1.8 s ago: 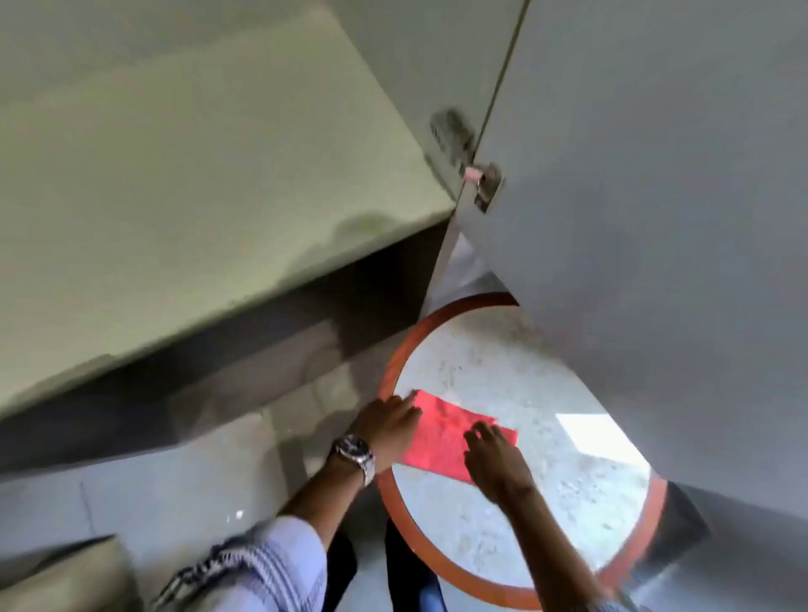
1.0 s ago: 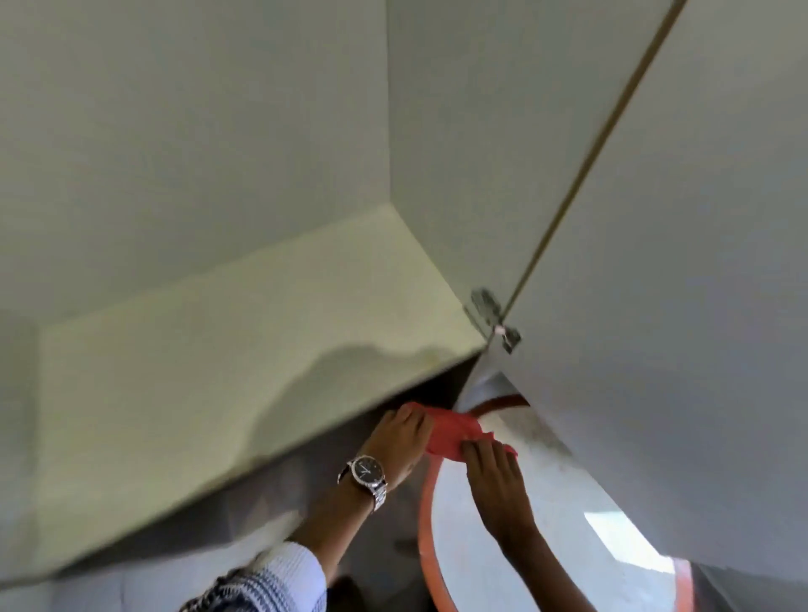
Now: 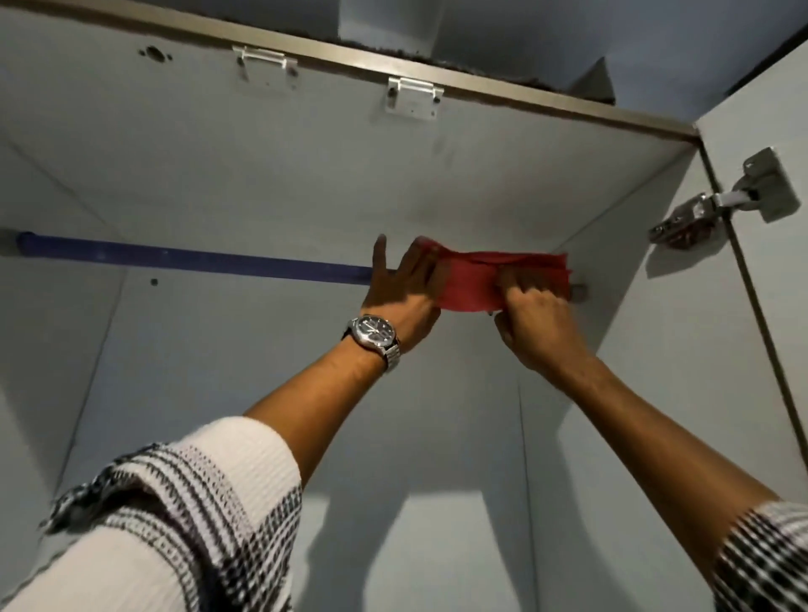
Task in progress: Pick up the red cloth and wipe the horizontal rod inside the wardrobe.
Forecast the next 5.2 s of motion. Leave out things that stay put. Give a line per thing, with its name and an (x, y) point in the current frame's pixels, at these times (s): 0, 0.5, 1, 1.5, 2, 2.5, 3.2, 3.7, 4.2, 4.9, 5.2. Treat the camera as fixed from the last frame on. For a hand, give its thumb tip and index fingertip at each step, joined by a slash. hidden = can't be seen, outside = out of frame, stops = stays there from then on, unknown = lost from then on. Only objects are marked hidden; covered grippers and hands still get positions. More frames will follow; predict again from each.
red cloth: (492, 279) (449, 289) (239, 268) (163, 263) (318, 276) (487, 291) (492, 289) (283, 271) (155, 258) (322, 276) (453, 287)
left hand: (428, 303)/(439, 262) (391, 283)/(388, 256) (155, 264)/(156, 235) (68, 251)/(57, 224) (208, 281)/(192, 252) (423, 308)/(395, 268) (411, 298)/(382, 263) (191, 284)/(165, 245) (77, 293)/(21, 216) (244, 307)/(211, 238) (367, 316)/(338, 255)
right hand: (504, 312)/(505, 283) (423, 290)/(436, 267) (191, 266)/(224, 256) (107, 261)/(137, 235) (275, 276)/(299, 255) (462, 290)/(472, 271) (466, 292)/(474, 268) (244, 274)/(260, 243) (97, 265)/(123, 229) (286, 282)/(305, 252) (424, 291)/(435, 268)

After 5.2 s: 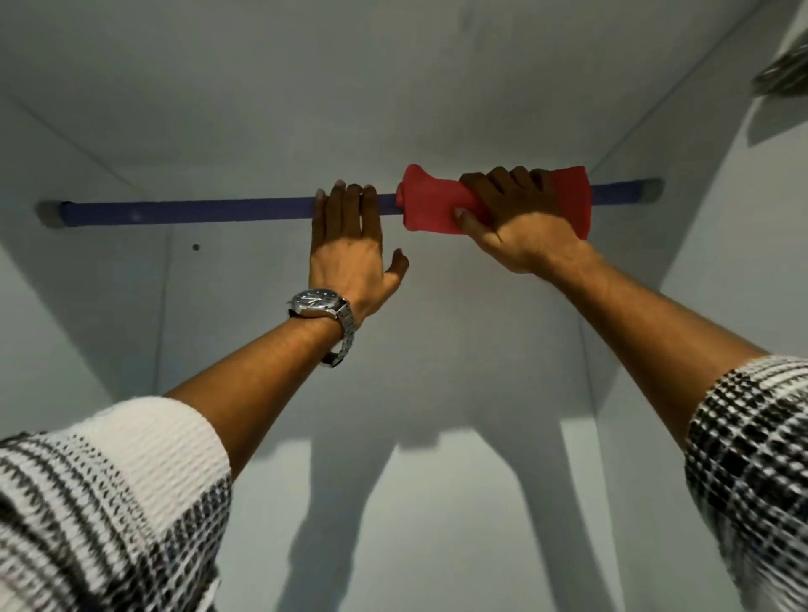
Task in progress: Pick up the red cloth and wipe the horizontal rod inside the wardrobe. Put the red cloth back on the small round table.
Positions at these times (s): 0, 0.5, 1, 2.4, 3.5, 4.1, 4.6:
red cloth: (495, 203) (581, 197) (394, 205) (506, 198) hidden hidden hidden
left hand: (404, 248)/(364, 185) (488, 251)/(469, 181) (311, 247)/(280, 200) (428, 212)/(442, 174) unknown
right hand: (463, 211)/(472, 186) (545, 207)/(550, 182) (358, 218)/(374, 188) (490, 231)/(493, 175) unknown

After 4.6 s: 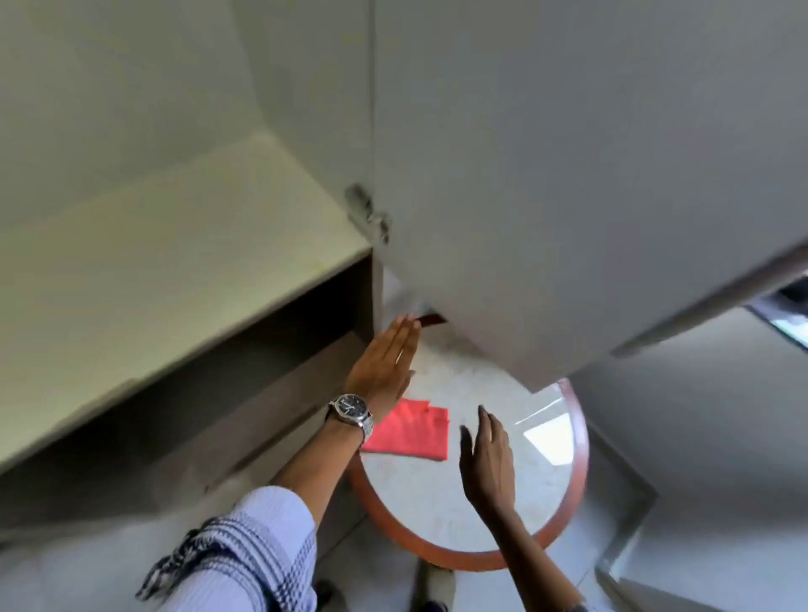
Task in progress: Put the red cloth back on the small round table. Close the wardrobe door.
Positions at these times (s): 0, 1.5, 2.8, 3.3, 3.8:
right hand: (466, 430)/(484, 408) (179, 383)/(99, 260) unknown

